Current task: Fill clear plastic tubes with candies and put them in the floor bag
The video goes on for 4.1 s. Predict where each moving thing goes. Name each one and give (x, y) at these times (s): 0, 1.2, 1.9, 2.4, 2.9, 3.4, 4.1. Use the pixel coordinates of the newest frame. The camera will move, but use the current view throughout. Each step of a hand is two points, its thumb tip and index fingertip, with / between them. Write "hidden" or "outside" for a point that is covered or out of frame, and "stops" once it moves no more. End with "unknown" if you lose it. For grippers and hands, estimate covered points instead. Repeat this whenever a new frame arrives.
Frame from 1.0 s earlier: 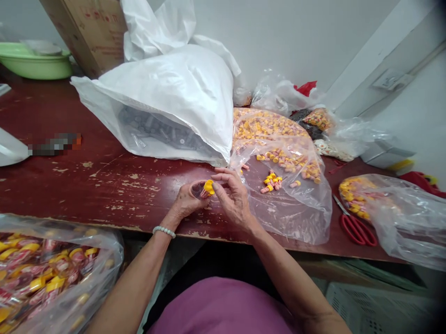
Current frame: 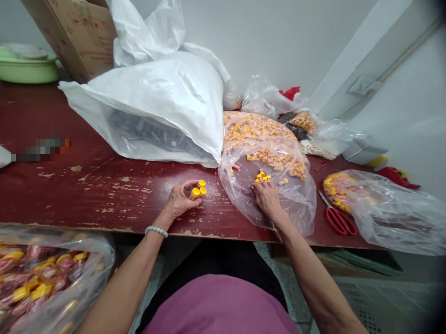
bunch of clear plastic tubes: (196, 191) (196, 191) (194, 191) (199, 188) (187, 182) (183, 178) (206, 196)
left hand: (203, 199)/(200, 184) (202, 199)/(201, 187) (199, 197)/(197, 194) (178, 185)/(180, 184) (191, 188)/(188, 184) (189, 190)/(187, 186) (210, 211)/(209, 204)
right hand: (255, 188)/(252, 186) (251, 180)/(246, 176) (189, 188)/(188, 185) unknown

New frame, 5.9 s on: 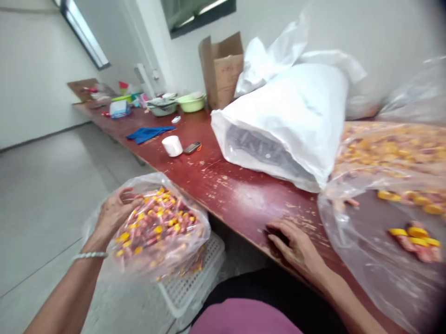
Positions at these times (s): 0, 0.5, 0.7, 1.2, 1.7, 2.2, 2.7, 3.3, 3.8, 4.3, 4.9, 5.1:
bunch of clear plastic tubes: hidden hidden hidden (238, 156) (257, 192) (254, 194) (253, 195) (259, 183) (251, 182) (249, 192) (262, 203) (264, 206)
left hand: (148, 199)/(140, 189) (236, 156)/(238, 146) (241, 151)/(233, 144) (240, 162)/(241, 156) (251, 197)/(262, 187) (253, 200)/(255, 180) (234, 183)/(233, 178) (217, 188)/(217, 181) (217, 178)/(215, 178) (238, 176)/(241, 176) (258, 197)/(266, 198) (259, 208)/(274, 203)
right hand: (274, 233)/(268, 228) (289, 215)/(284, 214) (288, 214)/(284, 212) (288, 213)/(283, 212) (265, 206)/(264, 182) (257, 202)/(257, 186) (257, 203)/(256, 197) (266, 188)/(264, 177) (253, 183)/(252, 178) (244, 197)/(246, 188) (271, 207)/(258, 194) (268, 211)/(255, 197)

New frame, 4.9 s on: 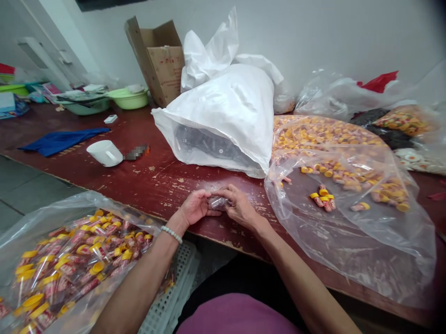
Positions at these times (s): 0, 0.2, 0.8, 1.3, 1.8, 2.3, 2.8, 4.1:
bunch of clear plastic tubes: (217, 201) (218, 205) (217, 196) (216, 199) (220, 194) (223, 185) (199, 172) (196, 170)
left hand: (212, 197)/(220, 195) (213, 208)/(227, 199) (223, 207)/(222, 198) (219, 206)/(221, 195) (223, 193)/(223, 185) (224, 191)/(227, 189) (202, 169)/(206, 162) (208, 169)/(205, 166)
right hand: (226, 203)/(211, 193) (223, 208)/(208, 197) (227, 192)/(231, 183) (222, 198)/(225, 198) (222, 198)/(225, 201) (228, 191)/(226, 179) (219, 154)/(215, 148) (227, 160)/(227, 157)

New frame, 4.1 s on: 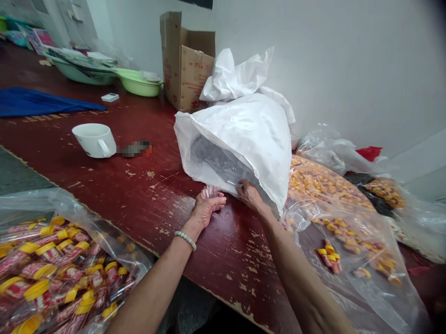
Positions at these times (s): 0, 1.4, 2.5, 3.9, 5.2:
bunch of clear plastic tubes: (210, 194) (203, 190) (222, 208) (259, 242) (267, 245)
left hand: (226, 198)/(220, 191) (217, 190)/(211, 187) (231, 213)/(226, 199) (261, 253)/(258, 233) (269, 255)/(270, 239)
right hand: (240, 187)/(239, 183) (231, 187)/(239, 179) (229, 217)/(230, 209) (268, 254)/(269, 231) (328, 252)/(322, 245)

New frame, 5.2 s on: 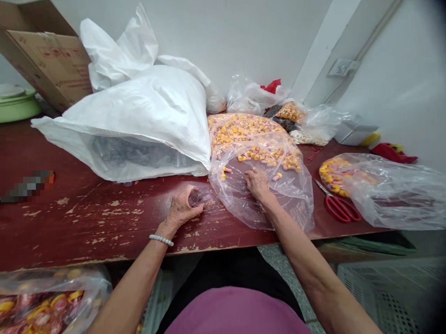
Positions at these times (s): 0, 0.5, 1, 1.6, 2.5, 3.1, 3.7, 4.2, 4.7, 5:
pink candy with yellow cap: hidden (212, 190) (204, 197) (206, 196) hidden hidden hidden hidden hidden hidden
pink candy with yellow cap: hidden hidden hidden hidden hidden (218, 184) (195, 193) (197, 194) hidden hidden
right hand: (247, 177)/(243, 175) (211, 191)/(210, 187) (225, 198)/(212, 192) (239, 173)/(238, 171) (247, 180)/(245, 178) (221, 178)/(219, 176) (199, 203)/(194, 190) (221, 171)/(220, 168) (203, 192)/(203, 188) (202, 197)/(200, 194)

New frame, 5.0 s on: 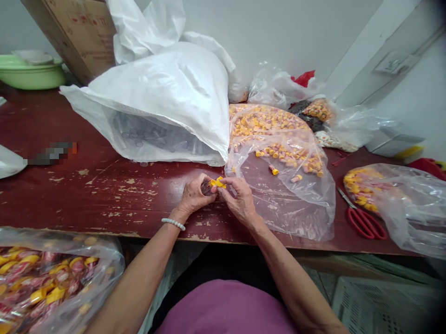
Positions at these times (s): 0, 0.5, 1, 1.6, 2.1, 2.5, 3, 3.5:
pink candy with yellow cap: (274, 171) (274, 171) (274, 167) (218, 182) (208, 180) hidden hidden hidden
pink candy with yellow cap: hidden hidden hidden hidden hidden hidden (249, 164) (215, 179)
right hand: (219, 188)/(218, 184) (224, 188)/(221, 182) (275, 172)/(270, 168) (217, 179)/(208, 171) (236, 175)/(227, 163) (255, 158)/(254, 153) (250, 165)/(246, 160) (220, 182)/(211, 169)

